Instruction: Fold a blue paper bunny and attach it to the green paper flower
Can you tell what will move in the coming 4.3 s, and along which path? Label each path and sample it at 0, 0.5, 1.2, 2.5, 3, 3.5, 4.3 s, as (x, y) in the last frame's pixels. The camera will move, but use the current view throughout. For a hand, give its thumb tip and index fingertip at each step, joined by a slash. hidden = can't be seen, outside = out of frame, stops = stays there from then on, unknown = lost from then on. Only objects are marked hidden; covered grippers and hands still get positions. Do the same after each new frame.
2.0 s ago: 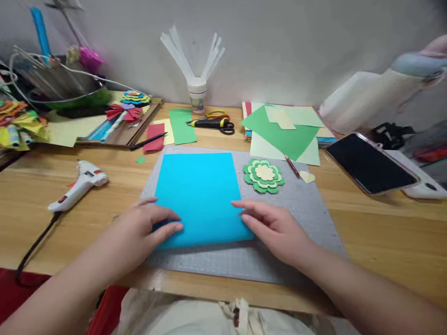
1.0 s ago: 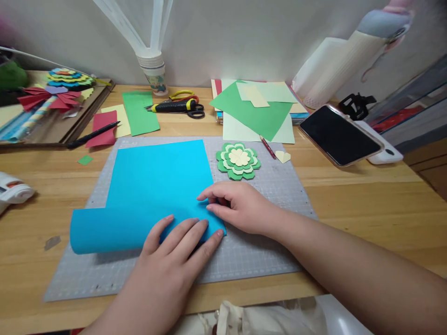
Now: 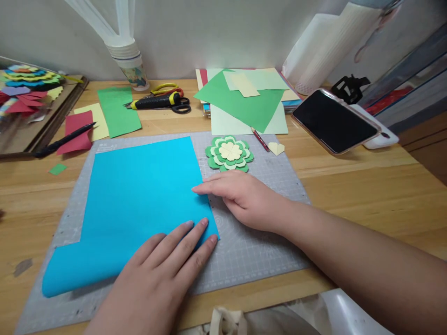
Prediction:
left hand: (173, 270)/(218, 242) (173, 271)/(219, 245) (171, 271)/(219, 246) (178, 267)/(219, 240) (186, 256)/(217, 238) (178, 257)/(217, 240) (178, 258)/(217, 239)
right hand: (221, 195)/(193, 193) (225, 198)/(196, 195) (225, 198)/(196, 195) (228, 202)/(204, 206) stops

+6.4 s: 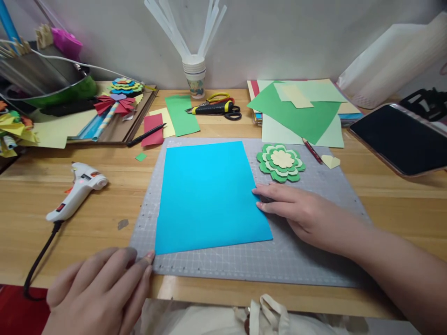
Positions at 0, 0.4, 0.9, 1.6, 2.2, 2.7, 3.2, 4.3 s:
blue paper sheet: (208, 198) (205, 197) (203, 198) (207, 196) (207, 195) (206, 199) (207, 199) (68, 157)
left hand: (140, 274)/(151, 267) (182, 261)/(198, 247) (181, 269)/(193, 256) (189, 260)/(194, 258) (186, 273)/(202, 250) (143, 279)/(164, 261) (153, 244)/(160, 230) unknown
right hand: (280, 208)/(256, 209) (265, 221)/(246, 217) (212, 275)/(212, 255) (297, 255)/(283, 246) (271, 265)/(255, 245) (289, 258)/(267, 246) (288, 259)/(275, 242) (236, 244)/(200, 229)

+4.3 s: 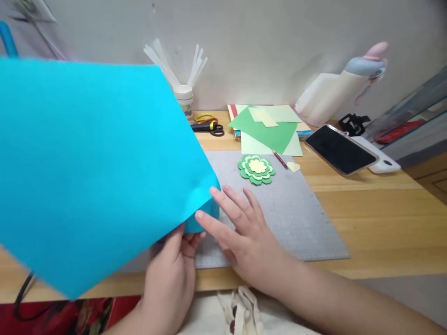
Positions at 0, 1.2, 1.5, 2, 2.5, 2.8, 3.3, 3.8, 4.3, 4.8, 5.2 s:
blue paper sheet: (101, 167) (201, 209) (201, 208) (200, 196) stops
right hand: (223, 231)/(196, 218) (250, 242)/(229, 230) (258, 236)/(238, 226) (241, 211)/(254, 224) (241, 213)/(238, 200) (209, 253)/(204, 227) (242, 240)/(231, 226) (261, 234)/(248, 227) (262, 236)/(248, 228) (267, 236)/(253, 227) (238, 222)/(231, 195)

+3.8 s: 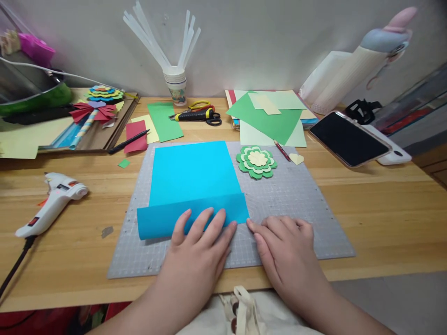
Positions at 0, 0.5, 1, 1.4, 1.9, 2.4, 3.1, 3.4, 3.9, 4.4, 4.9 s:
left hand: (229, 244)/(235, 225) (168, 259)/(176, 238) (137, 270)/(145, 252) (162, 233)/(153, 198) (179, 240)/(193, 233) (181, 245)/(197, 243) (188, 256)/(212, 232) (172, 252)/(196, 239) (93, 269)/(148, 248) (217, 265)/(221, 224) (137, 249)/(108, 219)
right hand: (260, 235)/(246, 225) (262, 236)/(246, 227) (267, 235)/(251, 225) (234, 221)/(227, 192) (211, 242)/(198, 227) (226, 244)/(221, 236) (253, 236)/(239, 221) (244, 241)/(232, 225) (246, 242)/(232, 226) (245, 242)/(232, 229) (245, 241)/(233, 224)

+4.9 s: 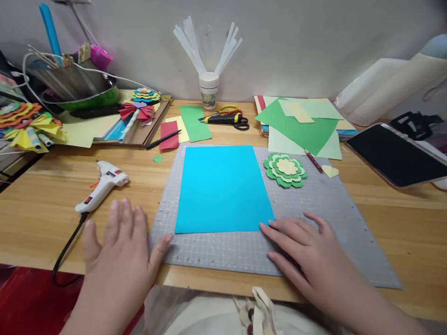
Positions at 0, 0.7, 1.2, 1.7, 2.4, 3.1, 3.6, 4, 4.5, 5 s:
blue paper sheet: (222, 191) (220, 190) (214, 191) (271, 190) (233, 219) (210, 208) (200, 224) (195, 234) (214, 170) (192, 222)
left hand: (172, 236)/(147, 205) (194, 222)/(187, 192) (180, 248)/(180, 200) unknown
right hand: (273, 247)/(260, 228) (225, 224)/(222, 190) (220, 233)/(226, 231) (328, 209)/(332, 205) (284, 203)/(275, 191) (266, 202)/(258, 190) (257, 185)/(258, 176) (240, 174)/(237, 154) unknown

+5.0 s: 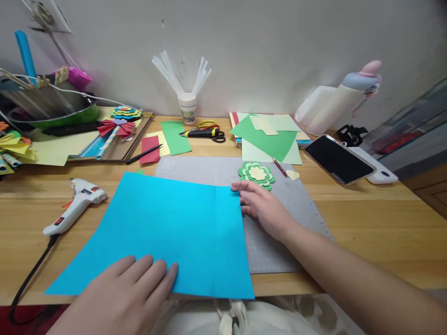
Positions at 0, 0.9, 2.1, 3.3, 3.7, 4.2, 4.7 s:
blue paper sheet: (171, 233) (177, 234) (176, 220) (175, 222) stops
right hand: (238, 194)/(231, 186) (228, 182)/(223, 176) (224, 180)/(220, 168) (230, 195)/(225, 182) (231, 197)/(230, 187) (237, 212)/(230, 196) (240, 231)/(233, 215)

